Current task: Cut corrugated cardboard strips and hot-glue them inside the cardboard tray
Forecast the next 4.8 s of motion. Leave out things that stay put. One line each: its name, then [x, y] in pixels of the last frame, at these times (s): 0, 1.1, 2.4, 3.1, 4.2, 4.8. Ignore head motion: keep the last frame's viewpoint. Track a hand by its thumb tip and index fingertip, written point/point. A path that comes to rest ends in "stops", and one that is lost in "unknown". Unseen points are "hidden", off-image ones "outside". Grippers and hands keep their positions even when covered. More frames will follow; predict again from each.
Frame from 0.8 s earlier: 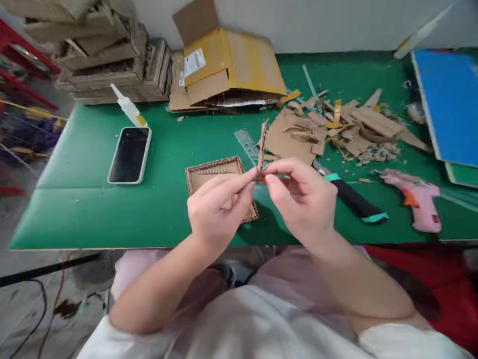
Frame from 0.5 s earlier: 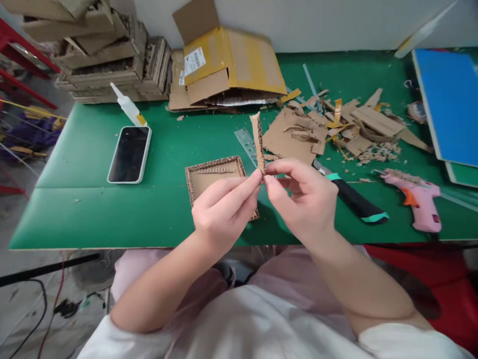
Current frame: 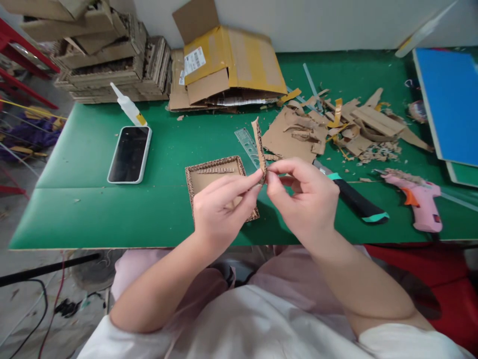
thin cardboard strip: [259, 149] [265, 164] [259, 151] [257, 151] [261, 162] [257, 159]
left hand: [257, 187]/[267, 175] [253, 177]/[255, 170] [253, 184]/[264, 173] [255, 185]/[266, 175] [250, 177]/[257, 174] [251, 183]/[261, 169]

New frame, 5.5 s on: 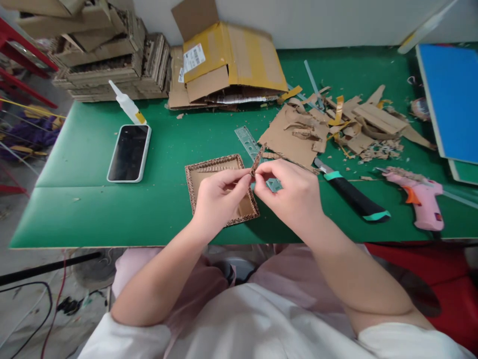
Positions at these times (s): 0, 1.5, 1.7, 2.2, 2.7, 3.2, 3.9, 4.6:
right hand: [263, 174]/[259, 180] [257, 174]/[253, 177] [257, 173]/[253, 177] [259, 172]/[256, 171] [257, 173]/[253, 171] [262, 170]/[258, 175] [260, 174]/[256, 179] [255, 173]/[248, 170]

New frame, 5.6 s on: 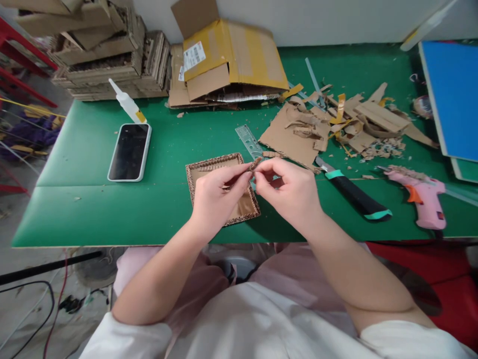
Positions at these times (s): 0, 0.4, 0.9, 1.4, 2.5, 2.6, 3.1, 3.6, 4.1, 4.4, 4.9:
right hand: [258, 175]/[254, 179] [257, 173]/[251, 170] [259, 171]/[256, 175] [260, 173]/[256, 179] [262, 168]/[254, 165] [264, 169]/[254, 166] [260, 174]/[255, 177] [261, 170]/[253, 171] [263, 171]/[259, 174] [267, 166]/[264, 168] [264, 171]/[253, 163]

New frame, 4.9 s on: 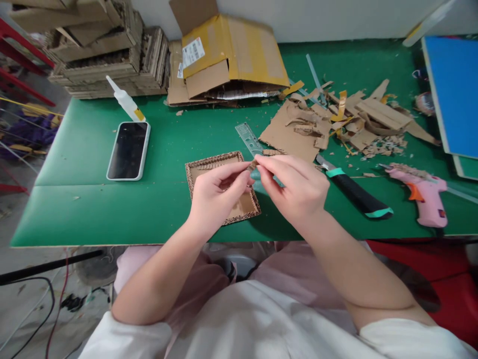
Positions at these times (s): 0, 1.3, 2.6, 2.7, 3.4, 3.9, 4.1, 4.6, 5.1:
thin cardboard strip: [252, 165] [234, 156] [70, 121] [70, 125] [143, 146] [157, 172] [169, 170] [149, 160] [121, 147]
ridged corrugated cardboard strip: [216, 165] [216, 165] [216, 165] [216, 165] [216, 165] [216, 165] [216, 168] [241, 172] [252, 172]
shallow square cardboard tray: [222, 187] [222, 187] [222, 187] [222, 187] [222, 187] [222, 187] [222, 187] [224, 192] [178, 182]
left hand: [250, 173]/[252, 165] [231, 162]/[234, 153] [66, 131]/[76, 119] [67, 136]/[76, 123] [136, 153]/[147, 145] [158, 171]/[168, 163] [175, 171]/[173, 159] [186, 176]/[185, 173] [128, 150]/[127, 140]
right hand: [264, 169]/[253, 161] [266, 163]/[261, 164] [229, 200]/[222, 200] [229, 202]/[220, 204] [276, 169]/[266, 168] [230, 172]/[233, 166] [222, 173]/[225, 170] [252, 183]/[252, 182] [258, 190]/[263, 187]

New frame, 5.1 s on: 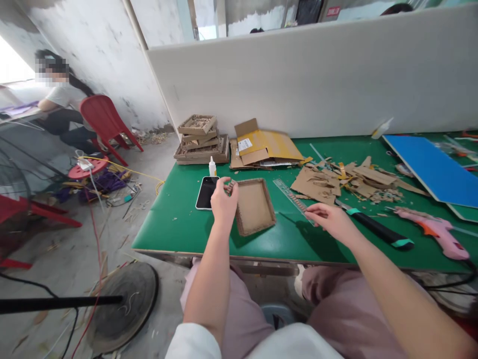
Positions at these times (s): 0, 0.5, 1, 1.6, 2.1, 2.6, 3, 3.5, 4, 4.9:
thin cardboard strip: [228, 184] [215, 189] [234, 199] [266, 220] [264, 226] [264, 229] [268, 232] [268, 233] [268, 232] [272, 227]
ridged corrugated cardboard strip: [296, 204] [282, 205] [286, 198] [284, 197] [282, 199] [282, 199] [283, 198] [282, 199] [281, 200] [287, 199]
shallow square cardboard tray: [253, 205] [241, 201] [261, 217] stops
left hand: [233, 186]/[229, 182] [225, 185]/[213, 178] [242, 196]/[238, 194] [266, 222]/[272, 215] [267, 230]/[271, 222] [262, 230]/[265, 227] [263, 232]/[266, 231] [263, 232]/[266, 230] [265, 231]/[266, 230] [268, 225]/[269, 226]
right hand: [303, 213]/[305, 214] [287, 214]/[288, 213] [293, 203]/[292, 203] [294, 205]/[291, 199] [291, 206]/[288, 201] [293, 206]/[290, 201] [294, 205]/[290, 200] [291, 208]/[288, 202] [289, 208]/[286, 203] [296, 205]/[292, 201]

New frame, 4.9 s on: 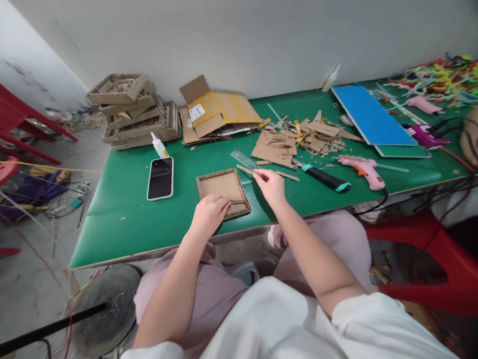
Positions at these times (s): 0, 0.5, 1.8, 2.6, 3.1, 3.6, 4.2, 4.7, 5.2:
thin cardboard strip: [235, 202] [218, 190] [199, 175] [214, 177] [228, 165] [225, 175] stops
shallow square cardboard tray: [223, 195] [223, 195] [223, 195] [211, 186] [196, 174] stops
flat cardboard sheet: [274, 149] [274, 149] [274, 149] [274, 149] [274, 149] [274, 149] [274, 149] [275, 142] [280, 108]
left hand: [230, 202]/[231, 203] [216, 194]/[217, 193] [197, 189]/[200, 185] [214, 193]/[217, 187] [232, 176]/[232, 172] [262, 190]/[259, 175] [261, 154]/[256, 146] [267, 135]/[261, 129] [282, 107]/[280, 90]
right hand: [255, 175]/[252, 171] [255, 176]/[250, 173] [254, 176]/[250, 175] [227, 190]/[222, 183] [254, 167]/[249, 165] [273, 162]/[274, 150] [305, 153]/[298, 146] [296, 156]/[288, 156] [307, 143]/[299, 143]

